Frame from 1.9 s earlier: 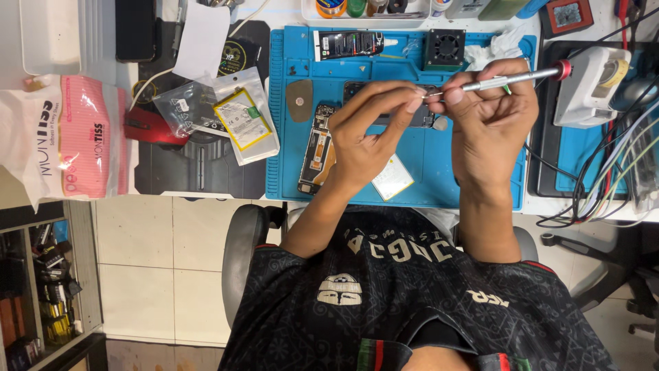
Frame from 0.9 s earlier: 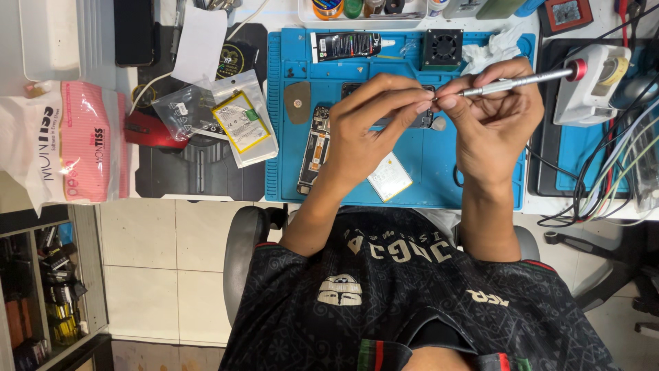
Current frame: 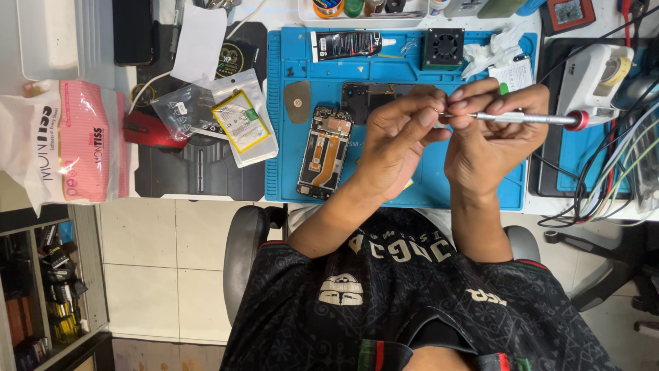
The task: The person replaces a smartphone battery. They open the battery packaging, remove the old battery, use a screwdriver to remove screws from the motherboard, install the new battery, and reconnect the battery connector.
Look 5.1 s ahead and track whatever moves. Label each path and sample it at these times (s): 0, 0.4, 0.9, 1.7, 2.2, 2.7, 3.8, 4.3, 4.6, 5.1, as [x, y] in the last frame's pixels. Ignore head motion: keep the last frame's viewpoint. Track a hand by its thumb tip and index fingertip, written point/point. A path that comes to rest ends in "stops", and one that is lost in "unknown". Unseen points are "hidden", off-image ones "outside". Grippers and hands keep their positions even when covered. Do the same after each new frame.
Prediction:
silver precision screwdriver with red cap: [520, 118] [520, 125] [520, 130] [519, 117] [522, 125] [520, 130] [516, 134] [516, 126] [501, 100] [487, 93]
left hand: [427, 119]/[431, 111] [431, 120]/[436, 115] [427, 119]/[434, 117] [430, 111]/[433, 101] [427, 118]/[434, 112] [427, 119]/[436, 114] [431, 121]/[436, 116] [416, 117]/[427, 102] [349, 151]/[298, 119] [349, 155]/[309, 126]
right hand: [455, 112]/[498, 108] [450, 110]/[497, 110] [453, 109]/[497, 111] [453, 102]/[490, 107] [456, 108]/[498, 109] [452, 111]/[495, 114] [450, 112]/[497, 117] [449, 108]/[489, 110] [436, 99]/[483, 79] [428, 105]/[490, 63]

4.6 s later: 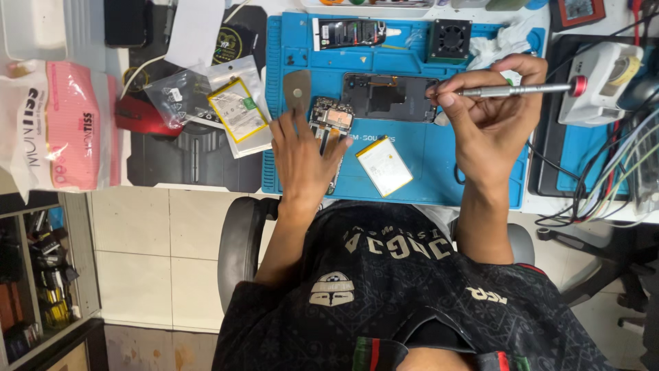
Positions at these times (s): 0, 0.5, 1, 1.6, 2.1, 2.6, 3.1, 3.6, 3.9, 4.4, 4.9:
silver precision screwdriver with red cap: [517, 90] [502, 83] [503, 86] [581, 111] [605, 171] [602, 185] [595, 181] [575, 184] [578, 186] [582, 174] [568, 169]
opened smartphone body with orange flex cable: [325, 144] [330, 144] [325, 137] [407, 132] [467, 133] [476, 131] [467, 127] [464, 126] [463, 127] [470, 132] [468, 132]
left hand: [353, 139]/[301, 103] [353, 143]/[312, 111] [332, 109]/[317, 103] [412, 99]/[409, 92] [471, 123]/[457, 110] [477, 130]/[463, 116] [470, 124]/[456, 111] [468, 120]/[453, 110] [468, 122]/[455, 115] [471, 123]/[459, 114] [469, 118]/[462, 110]
right hand: [447, 86]/[499, 67] [439, 93]/[508, 49] [446, 91]/[511, 45] [511, 105]/outside [536, 131]/outside [513, 140]/outside [551, 168]/outside [591, 198]/outside [604, 180]/outside [577, 210]/[633, 219] [568, 208]/[639, 209]

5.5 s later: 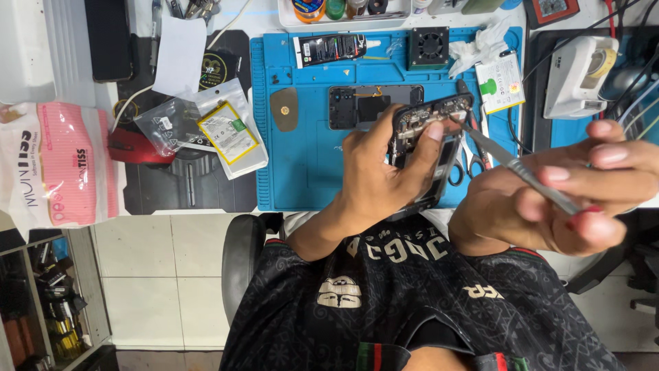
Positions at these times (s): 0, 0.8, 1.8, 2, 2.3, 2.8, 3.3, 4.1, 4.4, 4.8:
silver precision screwdriver with red cap: [525, 173] [577, 101] [510, 118] [505, 122] [499, 122] [496, 130] [500, 130] [507, 150] [512, 134] [506, 122]
opened smartphone body with orange flex cable: [428, 149] [426, 149] [424, 148] [420, 151] [415, 150] [416, 157] [418, 168] stops
left hand: [436, 126]/[434, 117] [436, 122]/[425, 115] [431, 113]/[429, 123] [424, 115]/[422, 127] [418, 116]/[417, 125] [418, 130]/[416, 125] [434, 146]/[432, 125] [434, 157]/[436, 130] [435, 161]/[433, 138] [441, 170]/[441, 143]
right hand: [535, 203]/[588, 206] [531, 127]/[541, 95] [454, 126]/[474, 105] [447, 129]/[469, 106] [441, 129]/[462, 107] [438, 126]/[449, 110] [439, 140]/[449, 124] [441, 145]/[460, 133] [446, 144]/[463, 128] [458, 151]/[461, 134]

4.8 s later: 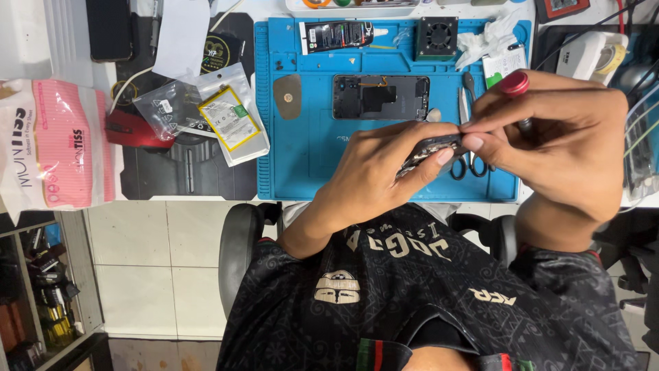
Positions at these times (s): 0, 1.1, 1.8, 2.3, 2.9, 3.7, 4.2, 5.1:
silver precision screwdriver with red cap: [521, 108] [477, 98] [494, 113] [481, 109] [484, 128] [452, 124] [436, 120] [464, 96]
opened smartphone body with orange flex cable: [428, 158] [409, 187] [404, 196] [404, 181] [405, 180] [400, 176] [400, 178] [409, 175]
left hand: [451, 159]/[451, 130] [443, 157]/[444, 146] [443, 170]/[440, 154] [437, 150]/[438, 136] [435, 156]/[439, 136] [429, 152]/[430, 128] [429, 155]/[429, 126] [434, 150]/[435, 129]
right hand: [469, 138]/[473, 120] [477, 142]/[467, 128] [464, 155]/[458, 145] [466, 156]/[459, 127] [497, 148]/[458, 129] [483, 148]/[447, 132] [475, 142]/[441, 122] [458, 137]/[452, 123]

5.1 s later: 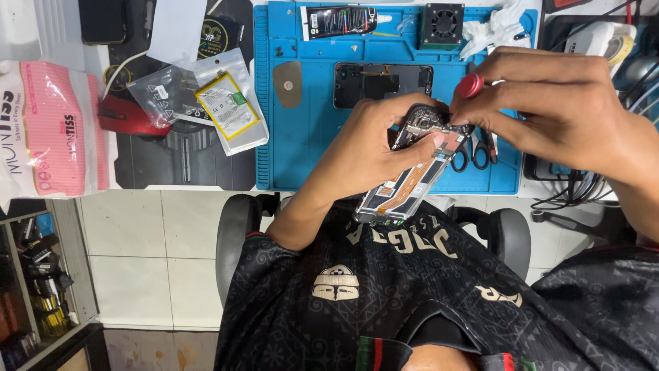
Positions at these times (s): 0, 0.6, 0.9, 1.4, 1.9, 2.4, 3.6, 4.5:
silver precision screwdriver with red cap: [475, 86] [474, 78] [492, 90] [504, 83] [505, 82] [505, 77] [502, 70] [483, 79]
opened smartphone body with orange flex cable: [414, 167] [416, 165] [416, 166] [421, 168] [421, 165] [422, 159] [416, 151] [417, 150]
left hand: [441, 141]/[442, 120] [451, 134]/[448, 114] [453, 136]/[448, 117] [448, 130]/[453, 117] [447, 126]/[453, 118] [443, 121]/[451, 114] [439, 113]/[439, 102] [440, 119]/[439, 94]
right hand: [467, 129]/[461, 114] [468, 120]/[465, 101] [463, 118]/[462, 102] [466, 112]/[463, 99] [469, 114]/[460, 98] [466, 110]/[464, 89] [465, 89]/[456, 76] [456, 116]/[452, 93]

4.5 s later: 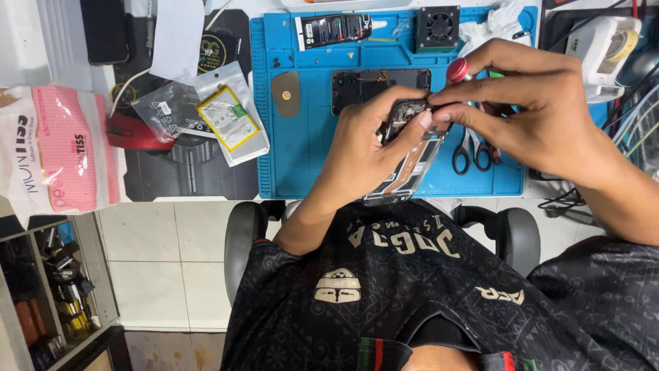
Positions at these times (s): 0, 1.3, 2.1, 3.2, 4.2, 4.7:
silver precision screwdriver with red cap: [468, 80] [465, 91] [487, 100] [485, 85] [469, 113] [438, 94]
opened smartphone body with orange flex cable: [408, 153] [410, 156] [413, 136] [423, 118] [402, 124] [383, 126]
left hand: [430, 121]/[428, 96] [427, 126]/[407, 63] [419, 96]/[424, 77] [427, 80]/[431, 65] [367, 153]/[361, 81] [357, 159]/[344, 99]
right hand: [444, 118]/[438, 96] [439, 149]/[423, 103] [450, 110]/[452, 80] [447, 82]/[454, 65] [438, 114]/[434, 94] [411, 154]/[415, 97]

